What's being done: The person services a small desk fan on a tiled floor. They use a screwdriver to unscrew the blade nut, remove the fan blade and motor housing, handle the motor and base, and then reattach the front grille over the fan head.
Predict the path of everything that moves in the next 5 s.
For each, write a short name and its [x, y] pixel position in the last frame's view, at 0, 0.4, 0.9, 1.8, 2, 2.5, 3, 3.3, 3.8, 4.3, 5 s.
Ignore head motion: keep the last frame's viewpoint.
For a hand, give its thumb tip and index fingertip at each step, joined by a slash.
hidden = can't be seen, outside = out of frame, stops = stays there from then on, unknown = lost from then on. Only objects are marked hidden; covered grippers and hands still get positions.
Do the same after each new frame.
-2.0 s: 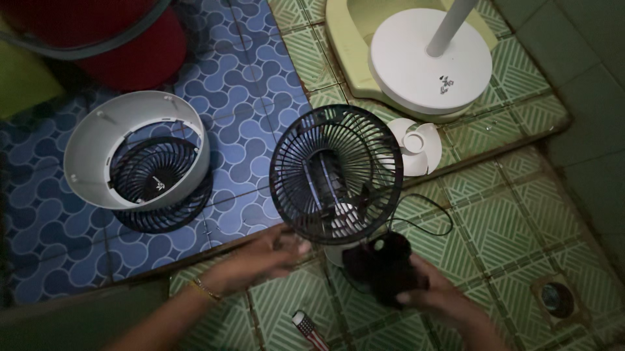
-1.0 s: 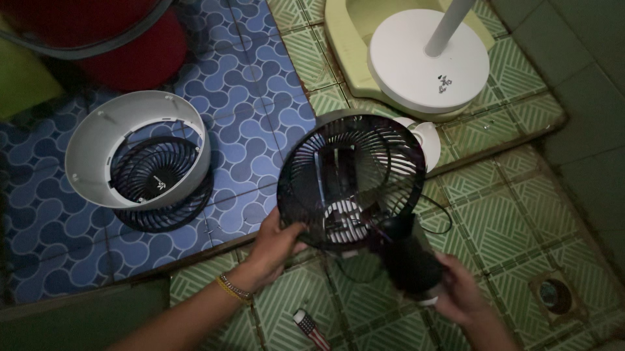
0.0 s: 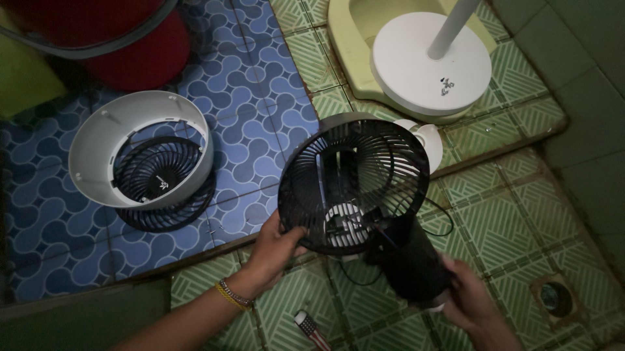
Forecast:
black fan head with rear grille: [353, 185] [355, 187] [350, 184] [371, 171] [372, 171] [370, 171] [346, 178] [345, 181] [339, 173] stops
black motor housing: [410, 264] [404, 268] [396, 285] [418, 317] [419, 314] [411, 300] [381, 279] [379, 272] [369, 257] [362, 255] [351, 241]
left hand: [304, 230]/[301, 203] [304, 231]/[302, 206] [303, 231]/[301, 208] [307, 242]/[300, 212] [308, 240]/[300, 208] [309, 238]/[304, 209] [297, 229]/[292, 203] [301, 228]/[299, 206] [297, 214]/[300, 200] [301, 206]/[302, 198] [341, 232]/[361, 242]
right hand: [446, 255]/[411, 257] [441, 265]/[406, 244] [432, 310]/[416, 267] [454, 325]/[404, 277] [456, 322]/[403, 273] [447, 311]/[401, 262] [409, 273]/[383, 260] [418, 254]/[380, 253] [374, 303]/[383, 232] [366, 298]/[378, 225] [358, 286]/[384, 229]

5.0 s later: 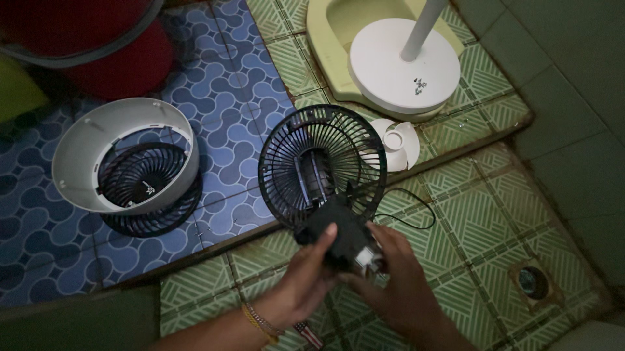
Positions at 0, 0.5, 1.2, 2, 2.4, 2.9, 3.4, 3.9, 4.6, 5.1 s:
black fan head with rear grille: [322, 168] [322, 168] [322, 168] [322, 168] [322, 168] [322, 168] [322, 168] [322, 168] [330, 174] [327, 180]
black motor housing: [338, 237] [329, 229] [336, 244] [350, 280] [343, 283] [340, 281] [352, 273] [371, 259] [376, 257] [378, 268]
left hand: [328, 229]/[348, 238] [329, 222]/[349, 233] [339, 236]/[358, 247] [365, 311]/[351, 267] [354, 309]/[338, 270] [334, 314]/[320, 271] [299, 307]/[300, 274] [283, 259]/[278, 245] [297, 219]/[293, 200] [286, 228]/[286, 210]
right hand: [347, 280]/[369, 223] [349, 269]/[366, 231] [359, 281]/[371, 246] [365, 332]/[373, 268] [340, 319]/[354, 266] [335, 306]/[350, 258] [347, 297]/[359, 255] [364, 283]/[379, 237] [364, 273]/[387, 233] [371, 296]/[384, 244]

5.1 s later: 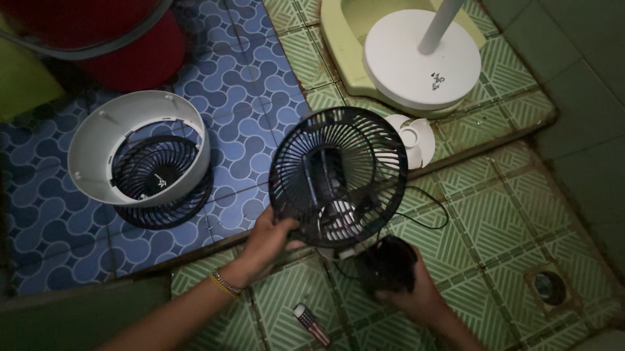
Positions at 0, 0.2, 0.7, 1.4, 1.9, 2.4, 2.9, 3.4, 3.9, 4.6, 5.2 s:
black fan head with rear grille: [338, 177] [333, 178] [331, 178] [333, 176] [338, 173] [346, 175] [348, 174] [349, 175] [348, 174] [347, 171] [359, 181]
black motor housing: [387, 266] [382, 269] [351, 273] [348, 269] [353, 261] [356, 270] [335, 270] [328, 269] [330, 275] stops
left hand: [295, 224]/[296, 206] [292, 223]/[295, 207] [286, 222]/[289, 207] [288, 217]/[282, 199] [294, 215]/[288, 197] [296, 211]/[291, 195] [295, 209]/[294, 193] [296, 208]/[292, 186] [297, 204]/[294, 184] [294, 205]/[291, 187] [298, 215]/[293, 189]
right hand: [380, 295]/[394, 242] [380, 299]/[387, 245] [354, 309]/[356, 245] [350, 300]/[366, 227] [355, 291]/[372, 231] [355, 296]/[369, 249] [351, 293]/[373, 247] [334, 298]/[343, 264] [331, 293]/[340, 281] [336, 299]/[348, 265] [376, 232]/[378, 224]

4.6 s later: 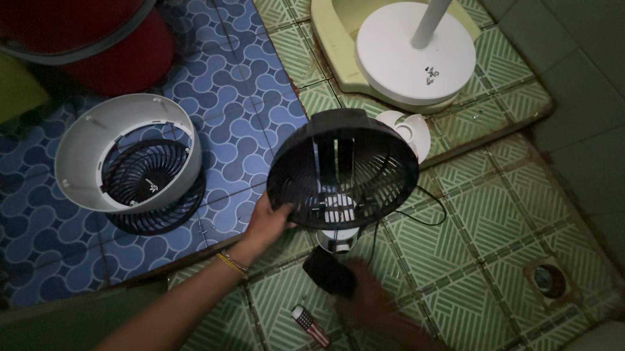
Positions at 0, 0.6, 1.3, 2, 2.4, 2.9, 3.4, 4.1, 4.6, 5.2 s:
black fan head with rear grille: [343, 170] [355, 180] [354, 182] [355, 177] [358, 175] [361, 167] [363, 162] [359, 163] [331, 166] [330, 166]
left hand: [291, 205]/[288, 187] [295, 214]/[289, 189] [296, 212]/[290, 186] [296, 206]/[287, 179] [300, 204]/[291, 177] [306, 204]/[292, 173] [311, 199]/[299, 171] [310, 199]/[294, 160] [287, 210]/[268, 175] [352, 202]/[347, 195]
right hand: [336, 297]/[347, 263] [374, 230]/[376, 222] [365, 264]/[360, 249] [342, 217]/[342, 214] [349, 222]/[344, 213] [376, 247]/[371, 241] [405, 190]/[406, 186] [388, 189]/[391, 184] [361, 188]/[364, 182] [366, 191]/[369, 185]

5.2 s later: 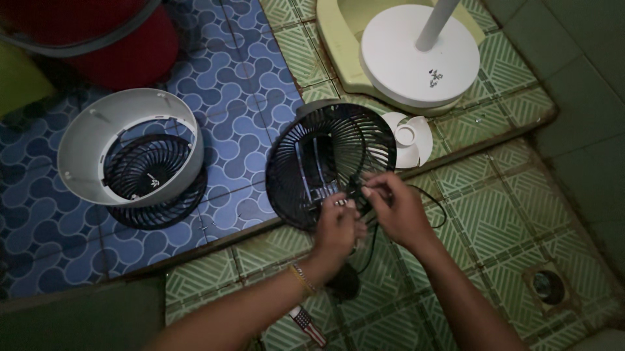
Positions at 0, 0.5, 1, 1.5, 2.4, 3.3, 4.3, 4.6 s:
left hand: [352, 203]/[347, 196] [351, 195]/[352, 193] [349, 198]/[353, 198] [346, 214]/[352, 215] [337, 239]/[338, 237] [236, 194]/[239, 193] [230, 205]/[225, 209] [253, 217]/[247, 217]
right hand: [367, 192]/[370, 186] [368, 192]/[369, 185] [372, 189]/[372, 184] [380, 193]/[381, 190] [349, 237]/[351, 232] [333, 264]/[329, 249] [333, 270]/[330, 259] [330, 273]/[329, 263]

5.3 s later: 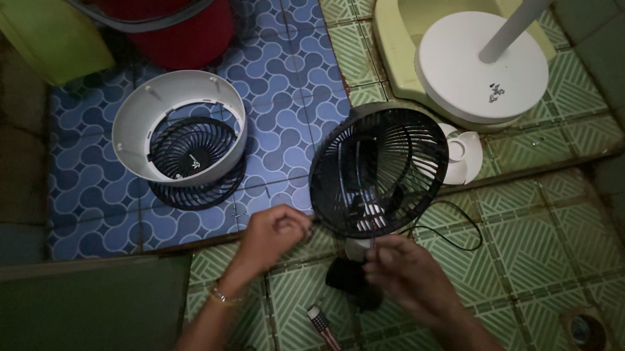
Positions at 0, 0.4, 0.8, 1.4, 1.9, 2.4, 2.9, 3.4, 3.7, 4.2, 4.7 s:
black fan head with rear grille: [379, 172] [379, 172] [379, 172] [379, 172] [379, 172] [379, 172] [379, 172] [379, 172] [379, 172] [365, 172] [353, 173]
left hand: [303, 225]/[305, 221] [351, 265]/[358, 253] [362, 278]/[366, 267] [360, 273]/[365, 264] [360, 271]/[370, 258] [269, 207]/[274, 207] [277, 186]/[274, 185] [265, 184]/[267, 179] [271, 170]/[267, 143] [317, 170]/[303, 135] [297, 167]/[298, 139]
right hand: [388, 253]/[378, 244] [398, 255]/[384, 238] [394, 268]/[391, 256] [390, 274]/[382, 263] [387, 267]/[380, 259] [358, 290]/[354, 271] [365, 296]/[360, 279] [384, 284]/[378, 274] [401, 257]/[400, 246] [397, 230]/[402, 223] [416, 208]/[417, 194]

